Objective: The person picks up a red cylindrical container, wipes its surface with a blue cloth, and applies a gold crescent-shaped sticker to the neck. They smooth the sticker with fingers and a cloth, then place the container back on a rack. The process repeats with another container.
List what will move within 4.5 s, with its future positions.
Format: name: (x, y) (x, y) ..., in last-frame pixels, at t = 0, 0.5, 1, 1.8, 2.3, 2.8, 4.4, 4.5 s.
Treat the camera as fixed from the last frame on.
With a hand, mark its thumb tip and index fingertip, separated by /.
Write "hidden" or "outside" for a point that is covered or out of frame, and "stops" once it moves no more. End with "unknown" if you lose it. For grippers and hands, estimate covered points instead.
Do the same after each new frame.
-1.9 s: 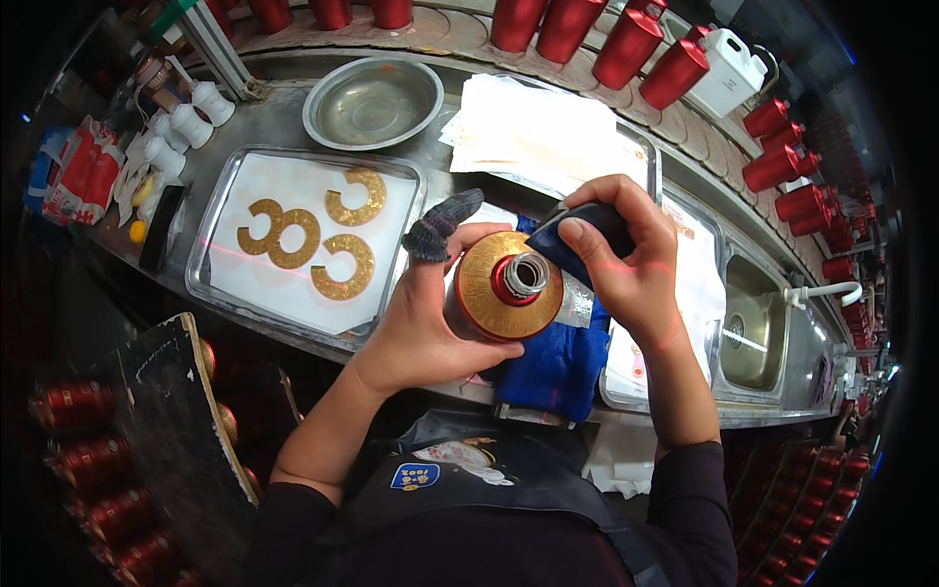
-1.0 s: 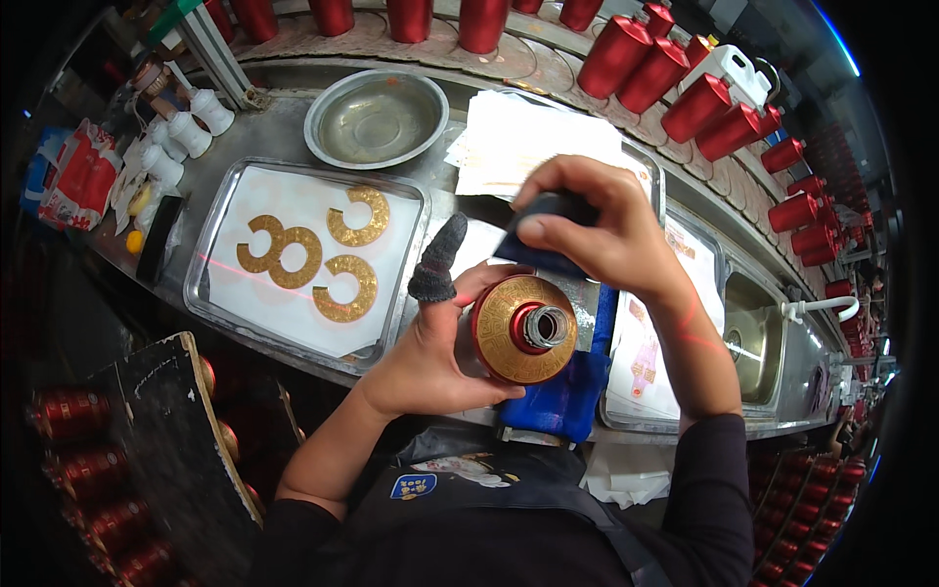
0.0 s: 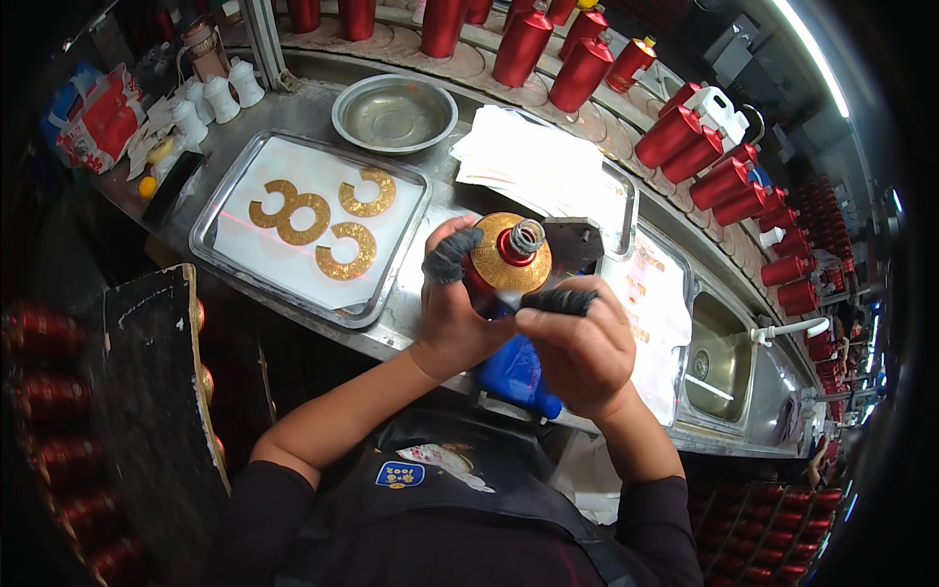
red bottle with gold shoulder: (505, 267) (501, 263) (498, 262) (565, 336) (556, 322) stops
dark blue scraper: (537, 304) (540, 279) (497, 331) (574, 415) (578, 418) (598, 403) hidden hidden
left hand: (524, 305)/(489, 230) (519, 305)/(493, 225) (509, 312)/(479, 235) (588, 321)/(542, 278) (544, 259)/(509, 231) (459, 152)/(434, 135) (497, 378)/(490, 350) (497, 377)/(490, 339)
right hand: (534, 314)/(536, 309) (528, 309)/(526, 296) (533, 323)/(534, 306) (537, 417)/(586, 359) (546, 416)/(581, 351) (582, 377)/(603, 334) (562, 397)/(568, 404) (561, 397)/(568, 404)

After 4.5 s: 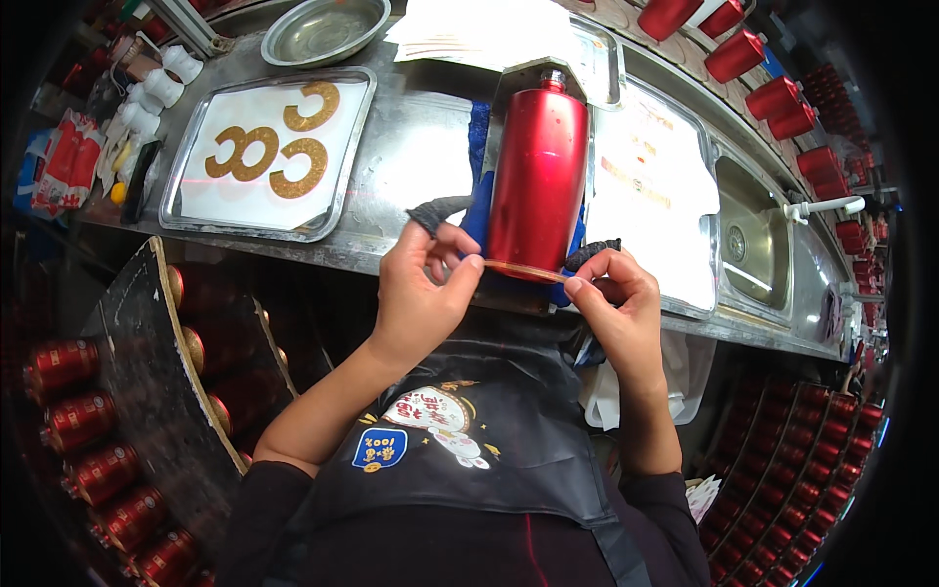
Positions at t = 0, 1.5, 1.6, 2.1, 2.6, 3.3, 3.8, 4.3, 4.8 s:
dark blue scraper: hidden (615, 356) (609, 355) (600, 350) (596, 351) (592, 348) (587, 346) (586, 344) (580, 335)
thin gold strip decal: (524, 270) (560, 285) (555, 283) (534, 278) (536, 278) (528, 276) (532, 276) (535, 271) (534, 266)
left hand: (483, 266)/(465, 221) (527, 268)/(479, 181) (522, 267)/(481, 185) (492, 257)/(468, 179) (502, 263)/(471, 178) (479, 246)/(459, 176) (500, 264)/(465, 175) (491, 298)/(489, 265) (484, 295)/(486, 271)
right hand: (568, 280)/(579, 288) (597, 289)/(602, 299) (591, 288)/(597, 297) (582, 287)/(586, 297) (579, 285)/(583, 296) (576, 283)/(580, 292) (572, 280)/(576, 289) (573, 275)/(575, 286) (567, 268)/(572, 280)

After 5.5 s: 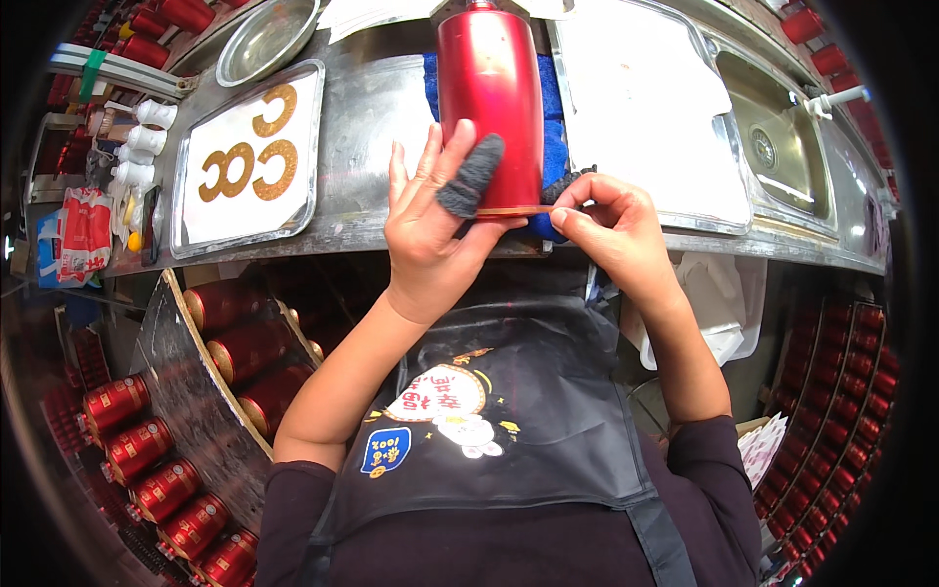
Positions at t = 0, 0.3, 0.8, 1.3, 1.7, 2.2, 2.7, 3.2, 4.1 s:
dark blue scraper: (593, 282) (612, 296) (604, 277) (595, 282) (607, 286) (599, 280) (590, 281) (600, 279) (602, 296)
left hand: (515, 220)/(501, 156) (484, 256)/(459, 210) (488, 247)/(494, 217) (498, 225)/(470, 161) (474, 250)/(457, 213) (487, 247)/(485, 217) (496, 220)/(472, 159) (481, 245)/(472, 213) (469, 247)/(449, 201)

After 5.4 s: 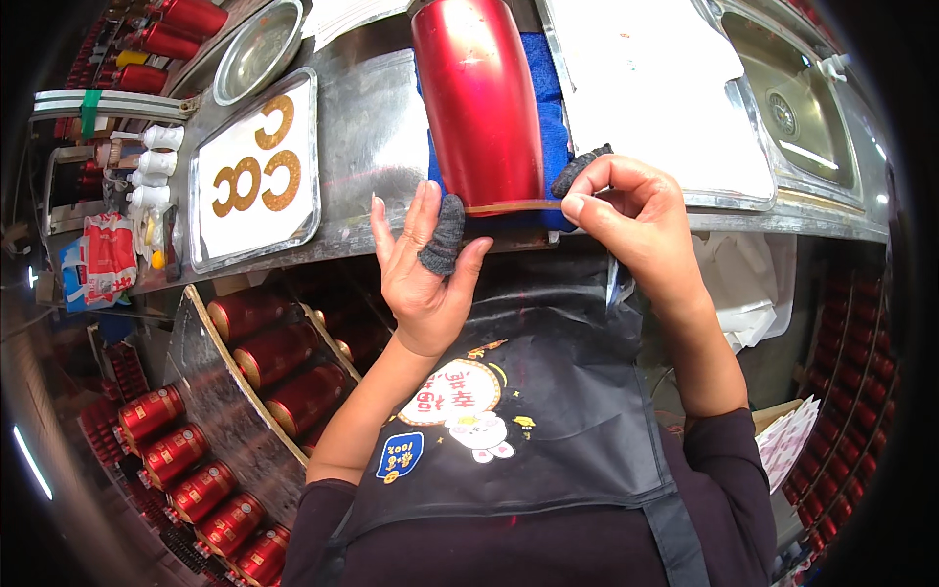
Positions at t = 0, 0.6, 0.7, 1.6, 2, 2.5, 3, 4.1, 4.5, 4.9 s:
dark blue scraper: (615, 282) (603, 263) (602, 264) (603, 265) (595, 266) (519, 290) (530, 296) (566, 276) (533, 289) (574, 279)
left hand: (482, 244)/(460, 211) (509, 223)/(521, 190) (510, 210)/(509, 167) (488, 235)/(492, 207) (517, 210)/(508, 165) (485, 245)/(464, 213) (484, 247)/(465, 216) (507, 242)/(515, 225) (477, 244)/(472, 215) (513, 244)/(507, 234)
right hand: (565, 207)/(572, 209) (557, 198)/(564, 200) (555, 200)/(560, 201) (558, 197)/(565, 202) (552, 197)/(556, 199) (488, 206)/(550, 157) (493, 214)/(547, 158) (548, 204)/(543, 161) (511, 201)/(537, 161) (568, 200)/(561, 165)

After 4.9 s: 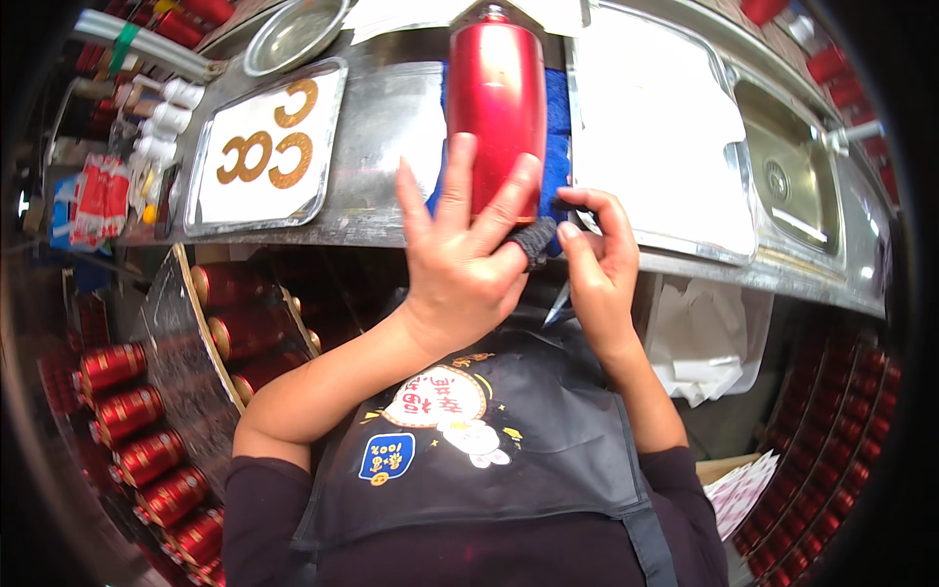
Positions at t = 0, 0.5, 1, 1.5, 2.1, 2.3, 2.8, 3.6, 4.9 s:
dark blue scraper: (559, 302) (546, 319) hidden hidden (685, 180) (726, 187) (736, 147) (792, 112) hidden
thin gold strip decal: (516, 222) (518, 227) (499, 238) (514, 236) (503, 249) (500, 247) (508, 243) hidden (505, 234)
gold-lettered label decal: hidden hidden (649, 35) (649, 35) (650, 58) (683, 92) (709, 101) (592, 132) (499, 113)
left hand: (508, 261)/(504, 250) (517, 217)/(518, 136) (504, 234)/(480, 142) (511, 235)/(517, 161) (507, 239)/(494, 152) (507, 240)/(496, 156) (524, 238)/(491, 140) (436, 205)/(412, 91) (467, 175)/(449, 120)
right hand: (566, 229)/(565, 195) (538, 275)/(538, 241) (537, 284)/(536, 247) (515, 278)/(497, 243) (686, 130)/(671, 112) (734, 146)/(727, 131) (741, 98)/(749, 105) (645, 42)/(674, 34) (518, 190)/(524, 91)

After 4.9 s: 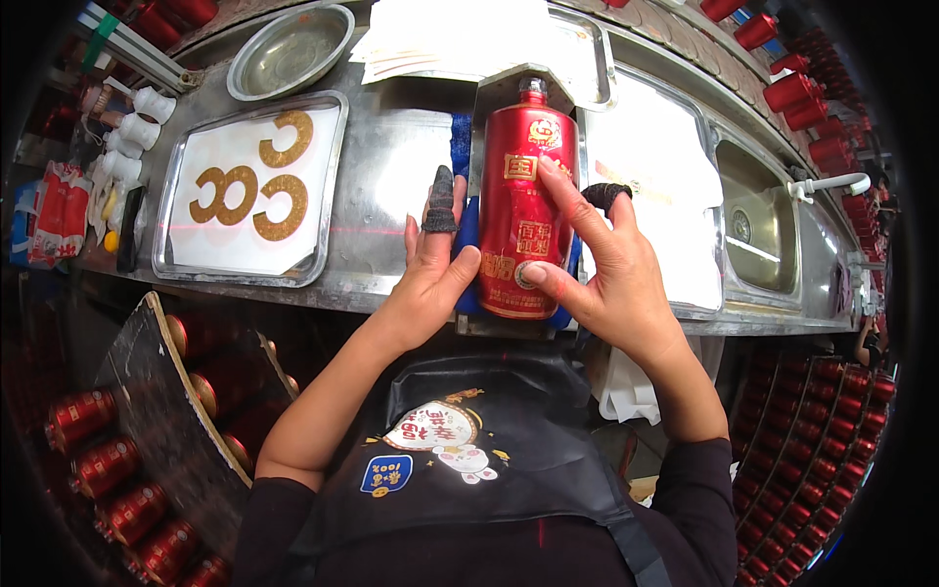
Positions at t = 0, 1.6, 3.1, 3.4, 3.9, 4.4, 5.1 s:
dark blue scraper: hidden (599, 323) hidden hidden (582, 276) (545, 69) (600, 102)
left hand: (479, 250)/(457, 183) (490, 264)/(453, 185) (508, 249)/(466, 183) (506, 249)/(466, 183) (517, 305)/(457, 205) (523, 312)/(467, 205) (510, 299)/(450, 200)
right hand: (532, 274)/(548, 175) (550, 250)/(558, 162) (537, 264)/(548, 174) (538, 258)/(553, 173) (586, 254)/(599, 212) (520, 103)/(514, 63) (569, 126)/(576, 100)

